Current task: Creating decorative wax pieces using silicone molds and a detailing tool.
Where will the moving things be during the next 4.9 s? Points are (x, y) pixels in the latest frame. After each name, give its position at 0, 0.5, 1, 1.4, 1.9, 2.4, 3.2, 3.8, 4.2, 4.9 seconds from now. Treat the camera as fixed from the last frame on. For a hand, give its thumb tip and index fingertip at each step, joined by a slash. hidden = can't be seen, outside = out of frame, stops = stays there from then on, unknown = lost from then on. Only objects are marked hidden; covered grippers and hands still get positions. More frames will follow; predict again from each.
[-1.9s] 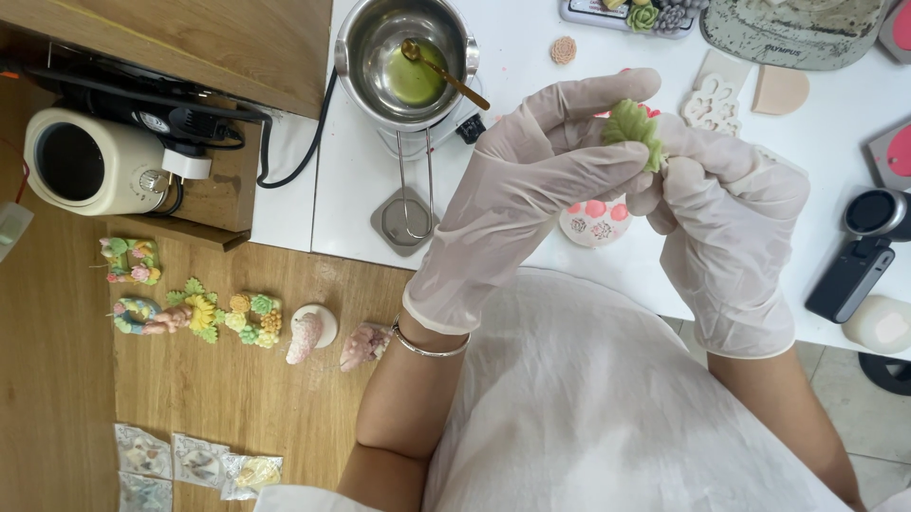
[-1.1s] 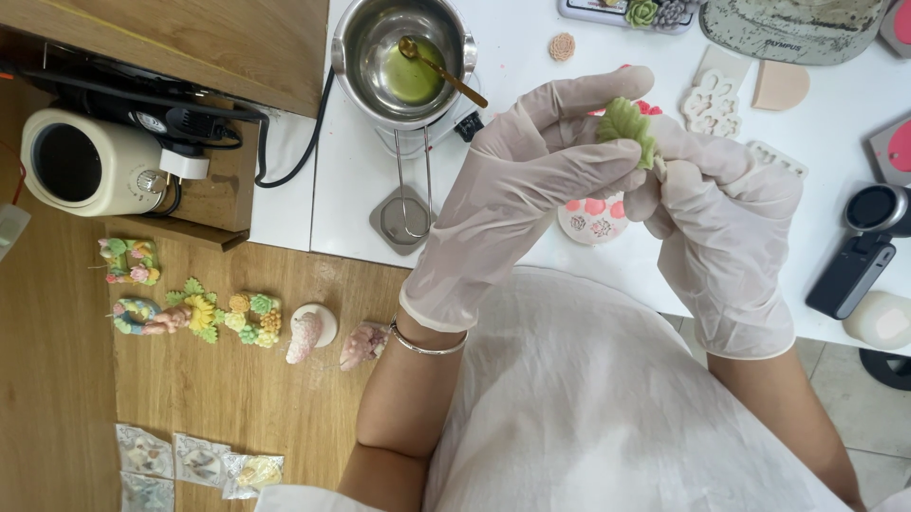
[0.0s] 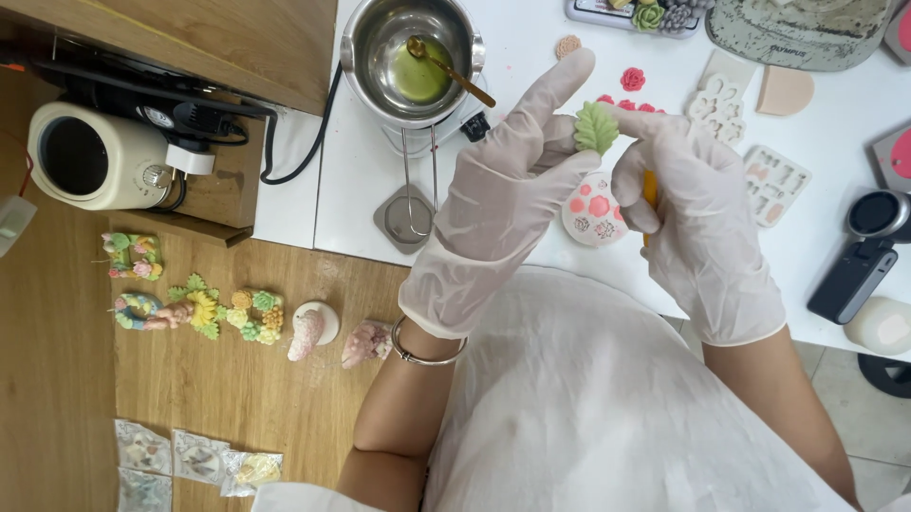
larger green wax leaf: (595, 128) (587, 172) (564, 157) (621, 222) (717, 202) (728, 192) hidden hidden hidden hidden
small green wax leaf: hidden hidden (705, 156) (705, 156) (705, 156) (685, 167) (643, 189) (632, 131) (663, 134) (671, 136)
orange-handled detailing tool: (649, 189) (643, 221) (631, 228) (667, 273) hidden hidden (755, 192) (700, 159) (679, 157) (684, 157)
left hand: (593, 166)/(580, 55) (586, 199)/(591, 93) (570, 183)/(543, 119) (614, 236)/(608, 171) (686, 256)/(652, 228) (691, 276)/(660, 247) (707, 214)/(701, 164) (613, 109)/(638, 80) (638, 108)/(645, 83) (646, 122)/(655, 88)
right hand: (648, 126)/(608, 119) (612, 151)/(601, 158) (604, 160)/(603, 174) (646, 229)/(631, 229) (734, 198)/(735, 204) (750, 146)/(761, 157) (719, 218)/(702, 208) (721, 155)/(691, 111) (699, 160)/(678, 122) (700, 153)/(683, 124)

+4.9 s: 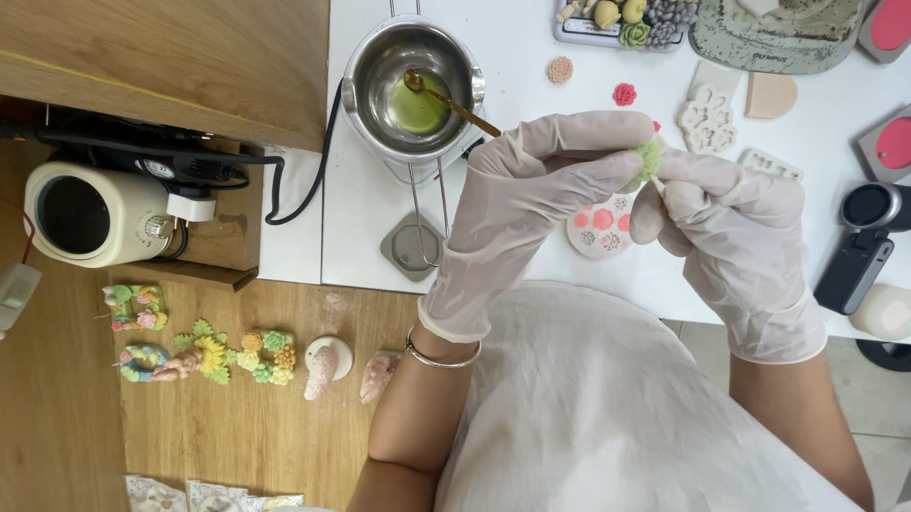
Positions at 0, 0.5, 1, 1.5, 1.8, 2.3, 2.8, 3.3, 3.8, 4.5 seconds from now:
small green wax leaf: (648, 159) (650, 171) (661, 166) (654, 157) (652, 161) (653, 169) (643, 188) (645, 178) (639, 192) (651, 191)
orange-handled detailing tool: (660, 192) (662, 200) (669, 198) (661, 205) (659, 208) (661, 212) (656, 212) (654, 216) (652, 224) (654, 224)
left hand: (621, 171)/(628, 136) (621, 178)/(632, 149) (632, 178)/(640, 149) (632, 170)/(639, 137) (626, 171)/(635, 142) (625, 177)/(636, 148) (621, 193)/(631, 166) (623, 183)/(636, 161) (616, 192)/(626, 166) (635, 193)/(641, 166)
right hand: (675, 188)/(657, 160) (675, 201)/(660, 175) (678, 195)/(662, 176) (683, 193)/(647, 175) (685, 193)/(650, 183) (682, 195)/(646, 179) (669, 205)/(645, 178) (674, 198)/(641, 187) (675, 204)/(644, 193) (677, 203)/(638, 186)

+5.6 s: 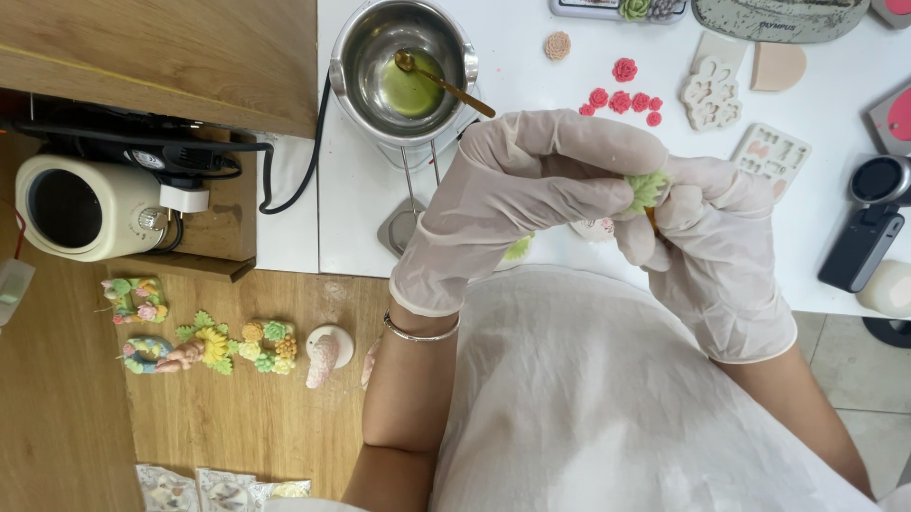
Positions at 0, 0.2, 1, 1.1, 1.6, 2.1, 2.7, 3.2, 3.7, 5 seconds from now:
small green wax leaf: (646, 191) (645, 197) (638, 192) (627, 185) (628, 163) (635, 174) (639, 176) (632, 171) (636, 170) (639, 186)
left hand: (617, 193)/(627, 170) (617, 203)/(625, 176) (619, 208)/(632, 146) (612, 186)/(630, 123) (617, 165)/(612, 82) (624, 178)/(626, 92) (635, 186)/(635, 110) (624, 188)/(624, 97) (619, 168)/(617, 91) (624, 178)/(628, 107)
right hand: (676, 197)/(646, 187) (678, 199)/(647, 182) (689, 192)/(642, 179) (687, 188)/(643, 164) (674, 192)/(640, 157) (673, 202)/(640, 178) (672, 202)/(639, 184) (673, 200)/(635, 179) (677, 196)/(657, 174) (666, 200)/(650, 186)

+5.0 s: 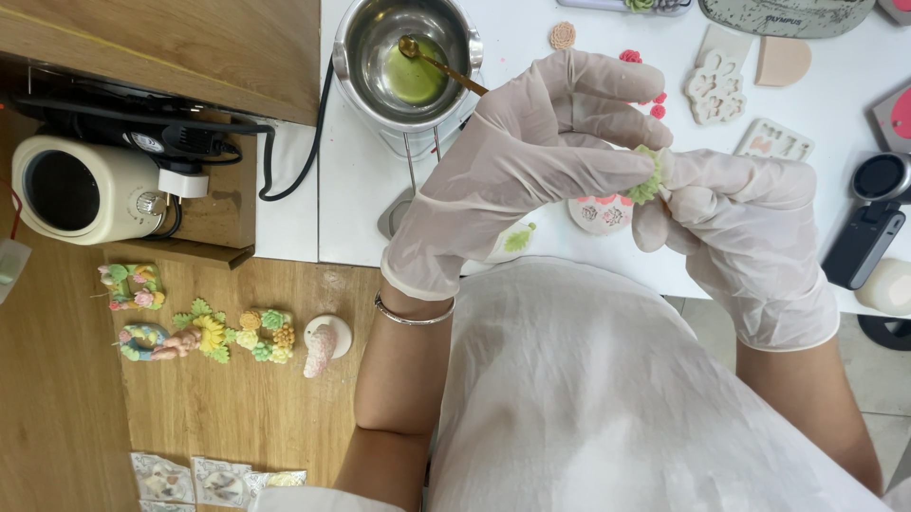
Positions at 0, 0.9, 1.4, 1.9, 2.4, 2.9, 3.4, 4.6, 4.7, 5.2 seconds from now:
small green wax leaf: (648, 175) (649, 173) (640, 185) (647, 165) (643, 173) (646, 175) (644, 175) (602, 204) (616, 214) (669, 184)
orange-handled detailing tool: (668, 205) (664, 208) (660, 215) (668, 209) (663, 206) (666, 206) (678, 202) (679, 248) (693, 254) (709, 158)
left hand: (634, 165)/(638, 94) (635, 170)/(639, 97) (639, 185)/(654, 81) (634, 168)/(644, 98) (632, 179)/(652, 103) (632, 181)/(646, 112) (632, 190)/(651, 93) (592, 220)/(578, 190) (610, 231)/(593, 201) (584, 318)/(538, 297)
right hand: (673, 192)/(656, 177) (690, 191)/(659, 181) (667, 199)/(650, 181) (686, 190)/(658, 175) (682, 198)/(668, 190) (681, 196)/(668, 191) (690, 179)/(657, 163) (641, 202)/(623, 222) (648, 214)/(633, 223) (700, 151)/(710, 148)

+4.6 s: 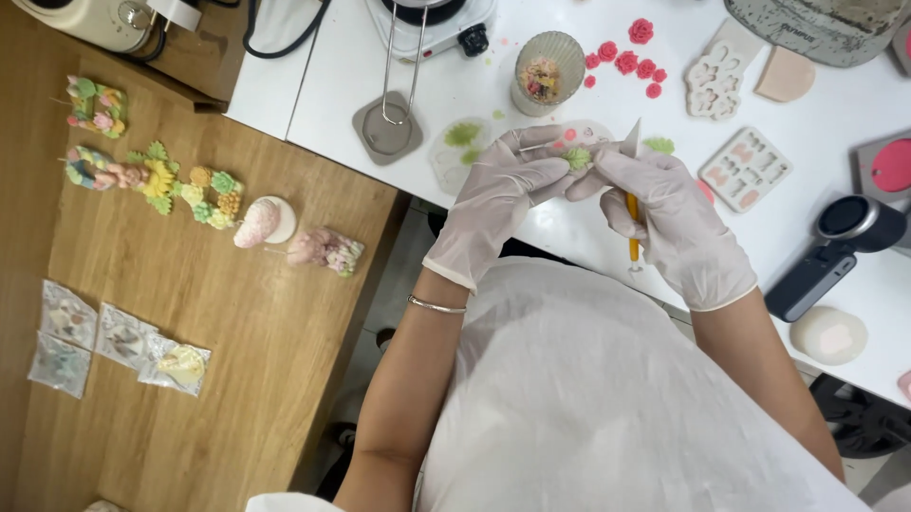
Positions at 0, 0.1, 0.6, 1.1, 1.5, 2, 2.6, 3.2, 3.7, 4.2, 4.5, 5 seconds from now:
small green wax leaf: (576, 158) (589, 174) (646, 168) (692, 162) stops
orange-handled detailing tool: (632, 208) (644, 218) (702, 163) (673, 202) (558, 213) (540, 215) (533, 190) (531, 190) (529, 182) (556, 212) (561, 213) (565, 213)
left hand: (559, 163)/(556, 135) (574, 182)/(568, 152) (533, 279)/(496, 250) (501, 220)/(456, 148) (500, 215)/(477, 129) (498, 221)/(474, 137) (499, 218)/(471, 135) (497, 221)/(478, 133) (496, 223)/(480, 137) (529, 186)/(527, 172) (531, 176)/(537, 176) (538, 176)/(541, 173)
right hand: (608, 150)/(587, 171) (613, 166)/(597, 176) (695, 153)/(706, 154) (646, 209)/(663, 188) (551, 219)/(553, 204) (539, 217)/(543, 200) (542, 213)/(545, 185) (530, 194)/(535, 192) (529, 189)/(536, 191) (552, 213)/(557, 206) (562, 220)/(566, 208) (564, 228)/(569, 207)

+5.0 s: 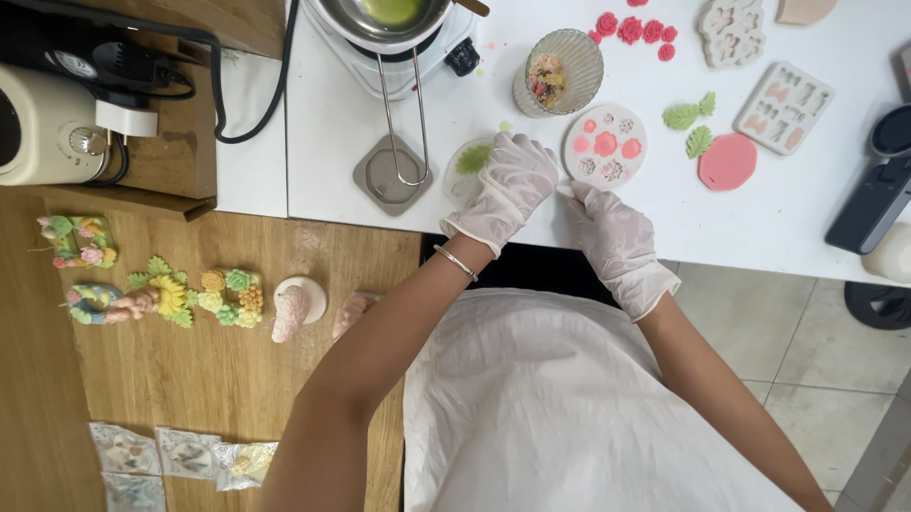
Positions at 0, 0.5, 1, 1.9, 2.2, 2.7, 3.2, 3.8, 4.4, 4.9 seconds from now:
orange-handled detailing tool: (574, 196) (587, 204) (483, 104) (542, 182) (515, 146) (510, 141) (506, 146) (473, 89) (518, 109) (485, 111)
steel melting pot with wire handle: (384, 13) (384, 13) (384, 13) (384, 13) (384, 13) (384, 13) (384, 13) (384, 13) outside outside
left hand: (533, 163)/(535, 159) (526, 168)/(529, 160) outside (499, 227)/(484, 226) (474, 139)/(465, 137) (474, 125)/(473, 121) (480, 129)/(480, 131) (495, 249)/(485, 235) (367, 105)/(314, 70) (384, 112)/(345, 105)
right hand: (577, 212)/(576, 188) (584, 215)/(586, 199) (442, 56)/(435, 78) (529, 187)/(537, 185) (513, 154)/(522, 153) (507, 155)/(511, 151) (496, 154)/(498, 161) (460, 73)/(468, 83) (477, 50)/(478, 60) (484, 117)/(488, 112)

